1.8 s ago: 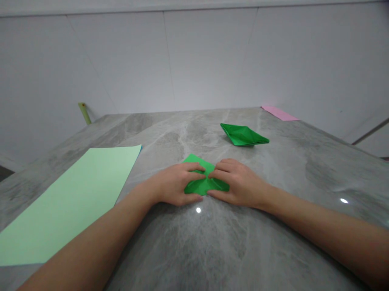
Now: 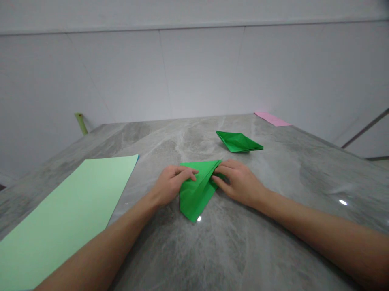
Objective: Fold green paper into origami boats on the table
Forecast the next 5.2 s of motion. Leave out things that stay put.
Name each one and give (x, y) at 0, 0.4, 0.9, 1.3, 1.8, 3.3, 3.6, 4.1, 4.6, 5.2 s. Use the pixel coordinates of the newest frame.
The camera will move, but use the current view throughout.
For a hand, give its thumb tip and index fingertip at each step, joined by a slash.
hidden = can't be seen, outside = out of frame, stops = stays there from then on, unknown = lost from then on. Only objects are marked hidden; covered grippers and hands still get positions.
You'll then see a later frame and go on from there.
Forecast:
partly folded bright green paper: (198, 186) (201, 181) (207, 186) (208, 189) (209, 195) stops
left hand: (193, 173)/(195, 183) (191, 187)/(198, 179) (196, 198)/(204, 183) (200, 202)/(207, 183) (204, 211)/(208, 186) (217, 208)/(203, 166) (216, 208)/(204, 166) (212, 208)/(204, 168) (202, 195)/(203, 193) (202, 197)/(207, 192)
right hand: (215, 177)/(214, 178) (216, 178)/(208, 175) (213, 180)/(203, 173) (215, 184)/(203, 169) (213, 187)/(203, 167) (211, 190)/(199, 168) (211, 190)/(199, 168) (209, 196)/(199, 170) (208, 197)/(198, 172) (209, 193)/(199, 172)

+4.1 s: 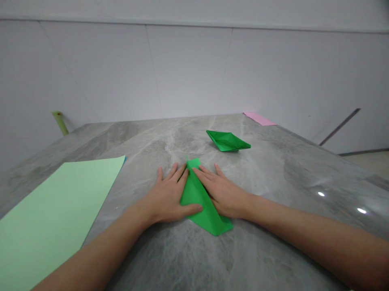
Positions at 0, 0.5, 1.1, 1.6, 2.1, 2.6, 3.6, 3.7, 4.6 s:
partly folded bright green paper: (198, 197) (199, 197) (199, 197) (197, 192) (195, 196) (194, 199) (192, 203) (192, 205) (196, 204)
left hand: (202, 209)/(194, 168) (192, 196)/(193, 193) (192, 198)/(197, 193) (189, 193)/(190, 180) (190, 192)/(189, 172) (187, 175)/(183, 185) (180, 193)/(183, 190) (181, 192)/(182, 192) (185, 190)/(183, 194)
right hand: (199, 196)/(189, 171) (197, 198)/(188, 172) (199, 194)/(189, 172) (201, 197)/(189, 173) (196, 196)/(189, 174) (192, 208)/(187, 176) (205, 186)/(197, 186) (201, 189)/(196, 188) (203, 185)/(202, 190)

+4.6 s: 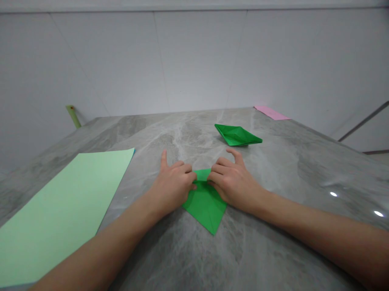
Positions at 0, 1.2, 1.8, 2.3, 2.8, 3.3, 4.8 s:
partly folded bright green paper: (204, 196) (206, 189) (207, 189) (206, 189) (208, 189) (199, 186) (202, 191)
left hand: (193, 183)/(191, 186) (200, 182)/(198, 189) (200, 196)/(199, 193) (196, 197)/(190, 198) (180, 196)/(176, 200) (220, 210)/(218, 179) (195, 179)/(188, 169)
right hand: (211, 178)/(210, 183) (208, 189)/(209, 190) (210, 191)/(206, 185) (218, 191)/(212, 180) (236, 192)/(233, 192) (229, 187)/(214, 174) (211, 241)/(202, 235)

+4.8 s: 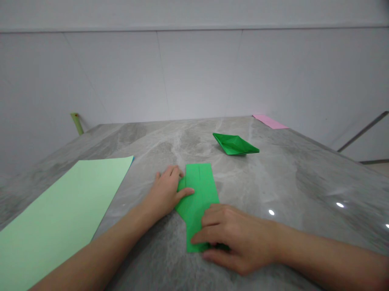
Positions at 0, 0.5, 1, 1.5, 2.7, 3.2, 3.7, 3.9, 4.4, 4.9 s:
partly folded bright green paper: (198, 202) (203, 223) stops
left hand: (192, 189)/(185, 178) (201, 220)/(204, 196) (199, 229)/(204, 196) (204, 228)/(204, 220) (192, 228)/(216, 217) (191, 227)/(215, 216) (192, 227)/(215, 209) (192, 229)/(211, 196) (196, 232)/(209, 193) (197, 247)/(209, 193)
right hand: (205, 257)/(196, 250) (201, 237)/(198, 172) (204, 208)/(206, 159) (205, 202)/(208, 159) (214, 185)/(213, 150) (216, 173)/(218, 150) (215, 173)/(215, 153) (214, 176)/(214, 153) (209, 199)/(208, 163) (208, 207)/(203, 169)

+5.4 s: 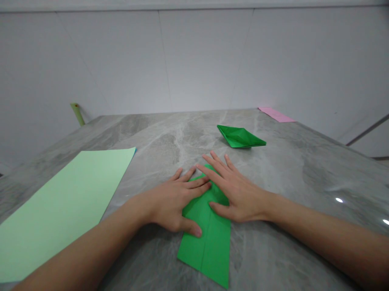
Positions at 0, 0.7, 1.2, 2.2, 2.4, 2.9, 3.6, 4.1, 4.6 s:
partly folded bright green paper: (207, 213) (206, 214) (206, 214) (205, 201) (203, 199) (213, 175) (211, 190) (217, 205) (206, 196)
left hand: (201, 238)/(215, 186) (194, 259)/(219, 194) (201, 232)/(213, 179) (200, 193)/(205, 174) (198, 186)/(204, 171) (197, 170)/(196, 162) (189, 195)/(206, 192) (201, 204)/(212, 202) (193, 184)/(207, 188)
right hand: (214, 204)/(198, 168) (206, 236)/(191, 177) (205, 276)/(190, 185) (220, 171)/(210, 170) (224, 182)/(208, 183) (236, 171)/(221, 159) (220, 174)/(217, 166) (219, 181)/(216, 155) (222, 183)/(206, 180)

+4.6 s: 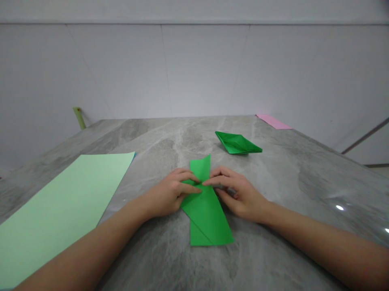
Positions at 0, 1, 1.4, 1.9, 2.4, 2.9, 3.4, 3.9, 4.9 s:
partly folded bright green paper: (203, 202) (199, 170) (198, 171) (199, 178) (198, 181) (199, 183) stops
left hand: (191, 190)/(204, 195) (184, 183)/(191, 185) (185, 181)/(187, 181) (183, 177)/(182, 183) (185, 185)/(179, 190) (188, 192)/(176, 193) (189, 193)/(177, 193) (188, 197)/(199, 185) (189, 203)/(198, 196)
right hand: (218, 190)/(203, 186) (215, 185)/(210, 182) (215, 178)/(213, 181) (216, 177)/(217, 180) (215, 179)/(219, 186) (216, 179)/(220, 185) (217, 180)/(221, 186) (216, 180)/(219, 185) (211, 185)/(221, 185)

